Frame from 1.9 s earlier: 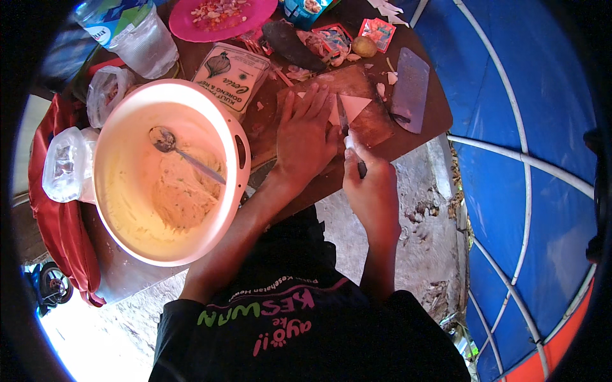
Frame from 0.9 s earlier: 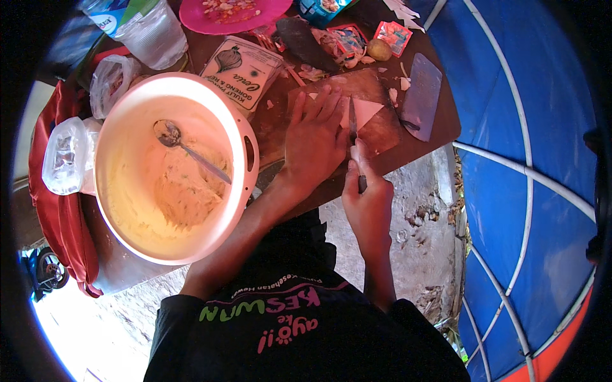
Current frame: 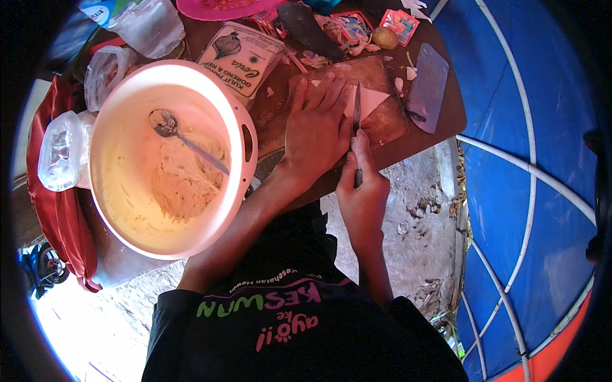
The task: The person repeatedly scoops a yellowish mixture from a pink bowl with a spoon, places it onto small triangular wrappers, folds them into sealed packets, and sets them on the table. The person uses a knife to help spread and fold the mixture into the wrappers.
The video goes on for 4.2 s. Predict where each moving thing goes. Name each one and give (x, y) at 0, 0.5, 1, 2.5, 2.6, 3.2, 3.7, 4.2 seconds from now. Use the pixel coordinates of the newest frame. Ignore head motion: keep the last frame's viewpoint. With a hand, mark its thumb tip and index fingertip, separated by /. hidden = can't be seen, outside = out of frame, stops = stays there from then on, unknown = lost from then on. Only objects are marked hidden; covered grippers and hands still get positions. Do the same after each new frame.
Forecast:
knife with white and grey handle: (357, 131) (355, 129) (367, 135) (403, 91) (403, 91) (401, 93) (400, 79) (72, 307)
triangular dumpling wrapper: (349, 105) (349, 105) (349, 105) (361, 222) (202, 198) (111, 190) (108, 184) (106, 191)
left hand: (347, 118)/(348, 86) (348, 119)/(348, 86) (344, 116)/(346, 83) (340, 213)/(344, 190) (166, 227)/(170, 204) (99, 192)/(103, 181) (102, 189)/(106, 177) (101, 185)/(109, 173)
right hand: (350, 157)/(359, 131) (351, 156)/(358, 131) (358, 151)/(370, 124) (358, 85)/(358, 71) (355, 78)/(364, 66) (404, 107)/(416, 100) (438, 112)/(435, 97) (183, 168)/(176, 155)

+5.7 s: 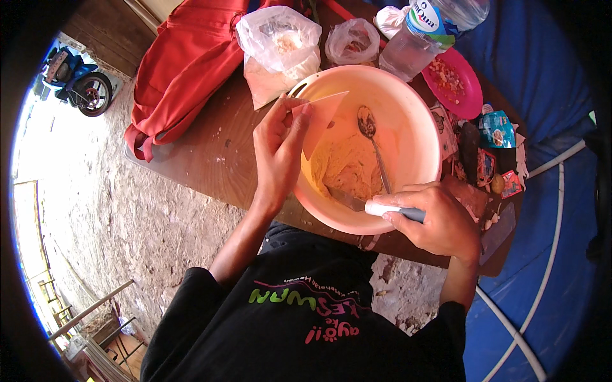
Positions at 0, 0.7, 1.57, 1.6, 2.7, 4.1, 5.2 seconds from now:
knife with white and grey handle: (371, 206) (469, 192) (458, 199) (454, 199) (484, 202) (450, 226) (377, 206)
triangular dumpling wrapper: (319, 117) (344, 114) (389, 140) (390, 140) (402, 157) (387, 174) (347, 92)
left hand: (307, 107)/(313, 107) (328, 112)/(326, 106) (380, 134)/(395, 125) (380, 133)/(395, 124) (380, 134)/(402, 133) (395, 153)/(399, 167) (335, 91)/(357, 78)
right hand: (393, 213)/(379, 203) (451, 216)/(438, 193) (404, 220)/(419, 200) (404, 222)/(417, 202) (419, 209)/(428, 182) (415, 229)/(415, 207) (383, 201)/(383, 192)

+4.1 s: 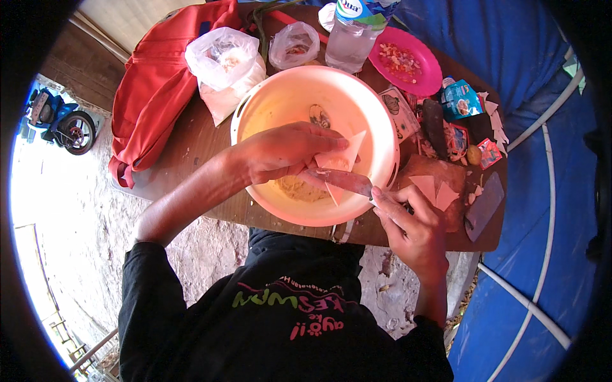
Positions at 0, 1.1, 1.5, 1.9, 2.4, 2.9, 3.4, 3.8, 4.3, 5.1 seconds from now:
knife with white and grey handle: (369, 191) (332, 188) (339, 200) (347, 196) (376, 135) (379, 145) (381, 149) (382, 147) (395, 149) (338, 194)
triangular dumpling wrapper: (340, 163) (285, 93) (283, 90) (285, 91) (318, 131) (323, 150) (333, 155) (331, 163) (328, 163) (288, 103)
left hand: (342, 140)/(353, 154) (271, 95)/(294, 78) (267, 91)/(291, 76) (267, 93)/(291, 75) (299, 120)/(326, 114) (303, 134)/(334, 133) (312, 145)/(338, 130) (304, 153)/(337, 136) (306, 156)/(336, 137) (271, 103)/(286, 81)
right hand: (382, 213)/(372, 190) (340, 190)/(342, 182) (345, 198)/(343, 195) (359, 192)/(351, 195) (383, 151)/(378, 127) (387, 164)/(384, 138) (390, 169)/(389, 142) (388, 164)/(388, 138) (403, 162)/(400, 134) (353, 192)/(349, 188)

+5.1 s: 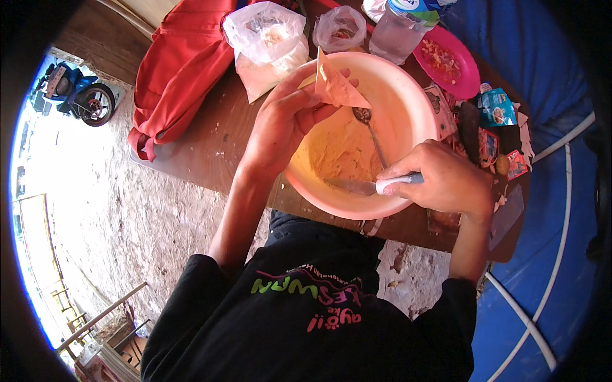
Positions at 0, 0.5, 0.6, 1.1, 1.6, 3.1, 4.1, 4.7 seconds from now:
knife with white and grey handle: (378, 187) (382, 193) (385, 191) (425, 132) (423, 133) (410, 172) (429, 153) (438, 165)
triangular dumpling wrapper: (336, 87) (325, 81) (327, 80) (350, 126) (351, 141) (326, 84) (349, 97) (347, 94)
left hand: (319, 85)/(334, 64) (307, 87)/(314, 59) (305, 87)/(316, 61) (331, 105)/(358, 100) (339, 116)/(367, 113) (307, 76)/(323, 60) (330, 90)/(349, 70) (328, 88)/(344, 68)
right hand: (394, 187)/(388, 183) (391, 187)/(385, 191) (397, 182)/(389, 188) (432, 153)/(436, 132) (427, 151)/(432, 130) (430, 181)/(419, 164) (435, 172)/(441, 154) (450, 184)/(445, 161)

